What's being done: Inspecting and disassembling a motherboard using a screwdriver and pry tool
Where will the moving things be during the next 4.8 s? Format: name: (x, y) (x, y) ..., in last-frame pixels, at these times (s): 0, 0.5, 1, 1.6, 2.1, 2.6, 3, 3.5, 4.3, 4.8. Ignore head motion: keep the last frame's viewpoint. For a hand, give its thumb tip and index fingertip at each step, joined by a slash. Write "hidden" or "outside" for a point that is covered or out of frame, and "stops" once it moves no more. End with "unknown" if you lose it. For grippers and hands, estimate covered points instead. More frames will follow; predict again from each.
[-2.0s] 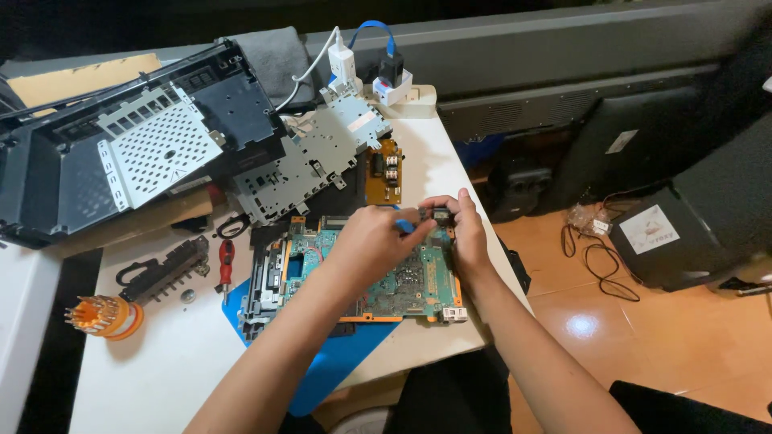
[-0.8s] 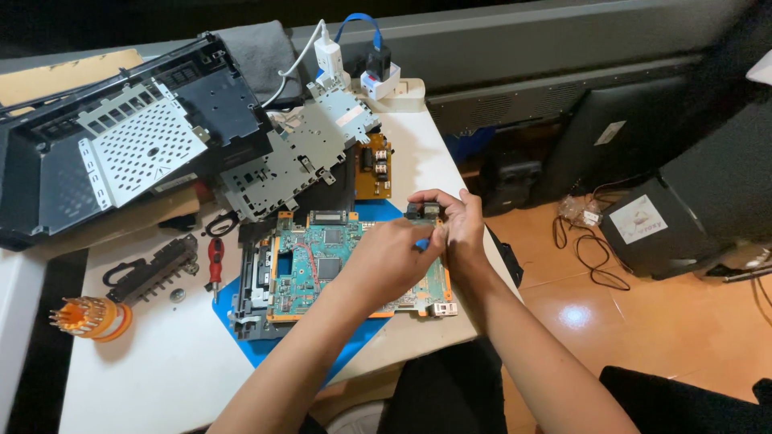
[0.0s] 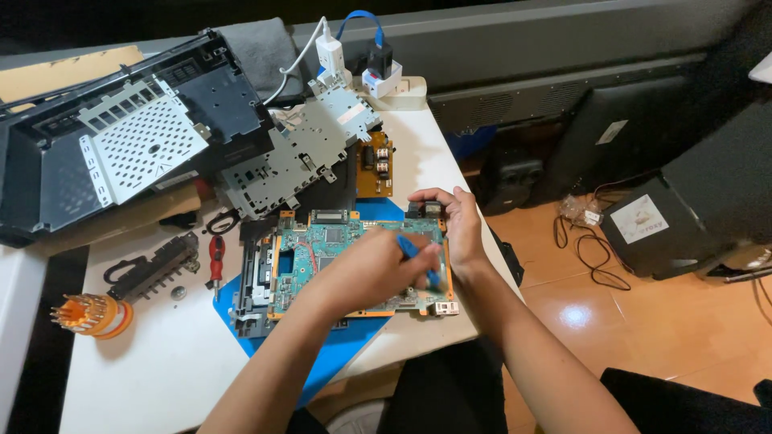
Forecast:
small blue-handled brush: (417, 259) (400, 216) (415, 241) (388, 234) (392, 240) (395, 237) (401, 271) (395, 228) (400, 274) (397, 230)
left hand: (435, 247)/(426, 280) (428, 209)/(418, 214) (439, 218)/(432, 268) (423, 225)/(408, 244) (411, 237)/(413, 243) (425, 229)/(419, 251) (423, 253)/(418, 290) (424, 220)/(414, 226) (424, 265)/(411, 293) (423, 218)/(397, 238)
right hand: (455, 190)/(407, 199) (457, 187)/(411, 194) (458, 187)/(411, 197) (420, 199)/(409, 194) (419, 199)/(411, 194) (423, 193)/(412, 192) (420, 194)/(409, 195) (444, 185)/(409, 200) (428, 190)/(408, 198) (428, 192)/(406, 201)

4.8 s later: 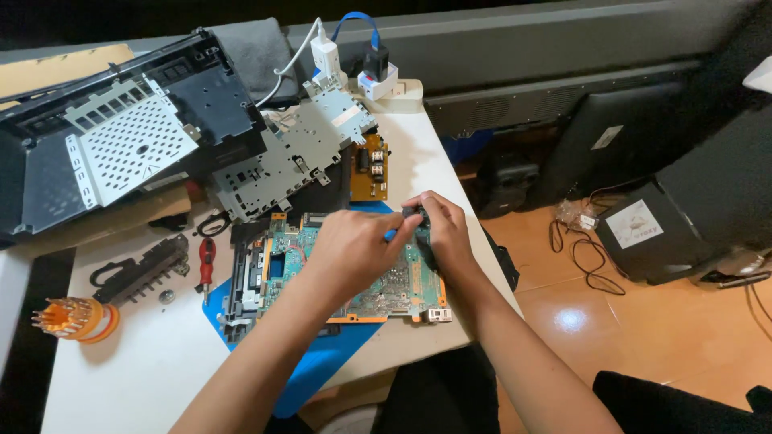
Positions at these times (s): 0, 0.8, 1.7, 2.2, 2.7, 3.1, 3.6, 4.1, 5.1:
small blue-handled brush: (391, 235) (395, 266) (370, 287) (356, 231) (364, 274) (351, 286) (366, 253) (352, 299) (315, 238)
left hand: (416, 223)/(390, 243) (415, 259)/(396, 296) (398, 285)/(382, 322) (385, 224)/(370, 242) (386, 268)/(367, 299) (376, 272)/(367, 311) (391, 240)/(380, 246) (375, 287)/(364, 331) (341, 219)/(345, 261)

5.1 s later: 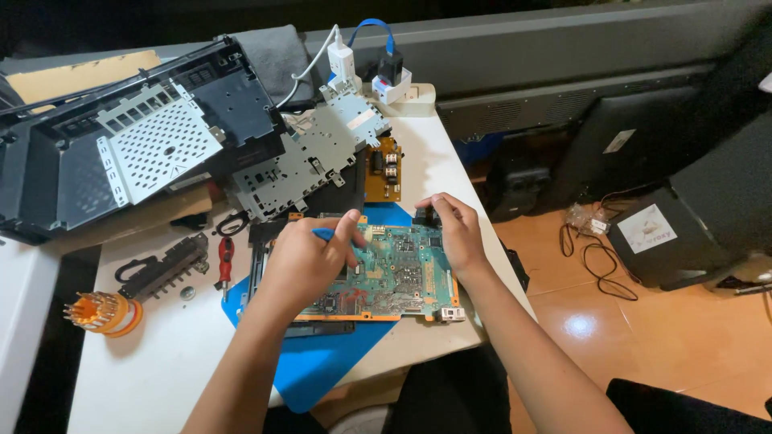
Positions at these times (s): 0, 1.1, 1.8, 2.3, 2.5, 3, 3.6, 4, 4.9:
small blue-handled brush: (330, 236) (325, 222) (327, 283) (315, 221) (311, 247) (321, 274) (332, 267) (343, 253) (327, 265)
left hand: (356, 217)/(359, 259) (354, 207)/(347, 231) (349, 269)/(345, 309) (340, 206)/(338, 234) (329, 233)/(329, 270) (328, 289)/(339, 281) (340, 282)/(341, 285) (347, 261)/(339, 266) (337, 274)/(337, 285)
right hand: (434, 196)/(416, 200) (430, 198)/(415, 203) (427, 197)/(415, 202) (428, 198)/(415, 201) (428, 198)/(415, 202) (424, 202)/(416, 202) (403, 222)/(416, 204) stops

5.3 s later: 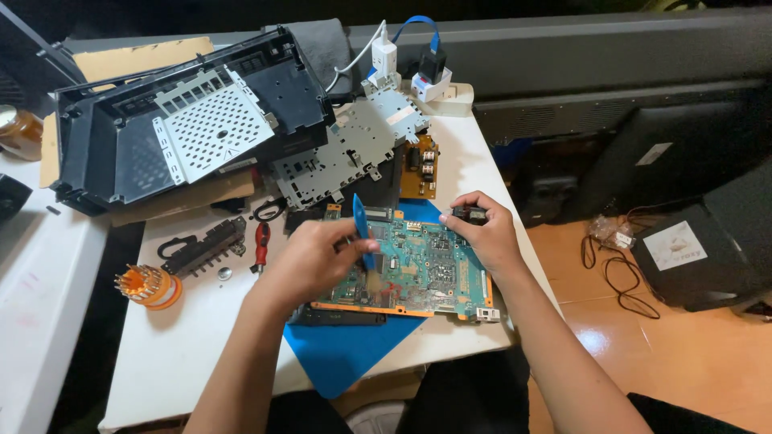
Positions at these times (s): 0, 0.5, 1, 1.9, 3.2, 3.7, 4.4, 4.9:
small blue-handled brush: (365, 241) (353, 225) (343, 242) (330, 249) (318, 202) stops
left hand: (368, 247)/(367, 253) (361, 228)/(364, 233) (352, 246)/(354, 246) (341, 258)/(343, 266) (330, 198)/(337, 194) (324, 200)/(331, 202) (323, 200)/(329, 204) (330, 200)/(334, 206)
right hand: (441, 220)/(451, 204) (442, 220)/(451, 205) (443, 222)/(452, 207) (440, 221)/(452, 207) (439, 220)/(450, 206) (440, 220)/(451, 207) (426, 225)/(427, 200) (373, 234)/(371, 208)

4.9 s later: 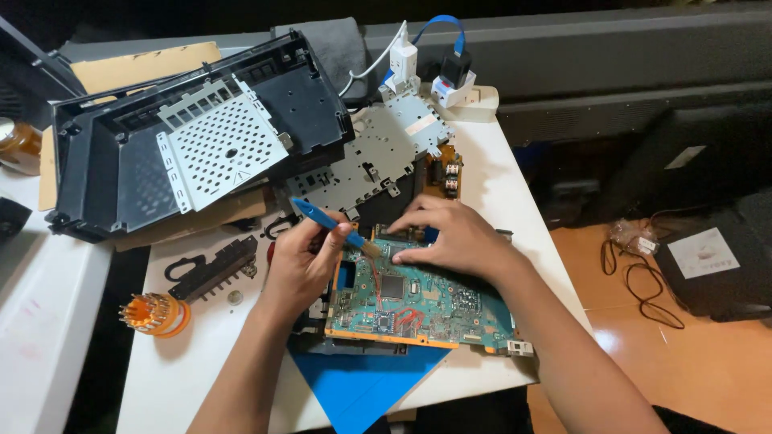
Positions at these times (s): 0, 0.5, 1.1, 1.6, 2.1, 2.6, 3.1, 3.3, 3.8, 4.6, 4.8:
small blue-handled brush: (335, 227) (328, 221) (331, 222) (355, 267) (347, 239) (344, 234) (341, 262) (341, 264) (332, 214) (308, 210) (310, 212)
left hand: (348, 225)/(353, 230) (346, 225)/(345, 220) (354, 231)/(355, 235) (370, 277)/(365, 291) (370, 239)/(376, 236) (349, 245)/(352, 250) (356, 279)/(354, 292) (358, 274)/(355, 288) (350, 228)/(349, 234) (331, 221)/(333, 219) (333, 228)/(338, 221)
right hand: (394, 260)/(391, 229) (405, 239)/(398, 228) (398, 246)/(386, 238) (401, 237)/(388, 228) (406, 234)/(389, 231) (399, 236)/(387, 231) (396, 240)/(386, 232) (396, 240)/(386, 235) (399, 244)/(387, 235) (394, 246)/(373, 234) (400, 242)/(376, 234)

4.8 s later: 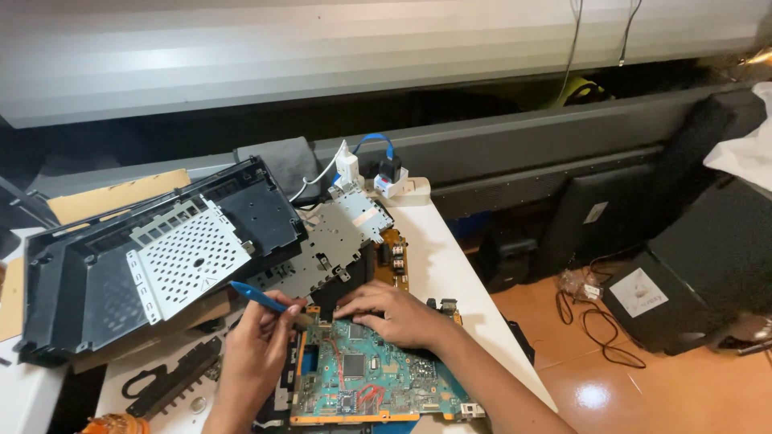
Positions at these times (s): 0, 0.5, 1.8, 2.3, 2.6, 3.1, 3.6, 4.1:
small blue-handled brush: (271, 305) (312, 324) (327, 348) (321, 364) (305, 362) (320, 384) (321, 386) (257, 352)
left hand: (294, 317)/(298, 310) (317, 332)/(324, 315) (344, 367)/(340, 358) (337, 393)/(315, 395) (334, 383)/(324, 387) (349, 412)/(340, 411) (329, 398)/(311, 396) (290, 366)/(283, 372)
right hand: (357, 322)/(334, 317) (354, 333)/(336, 324) (357, 338)/(347, 333) stops

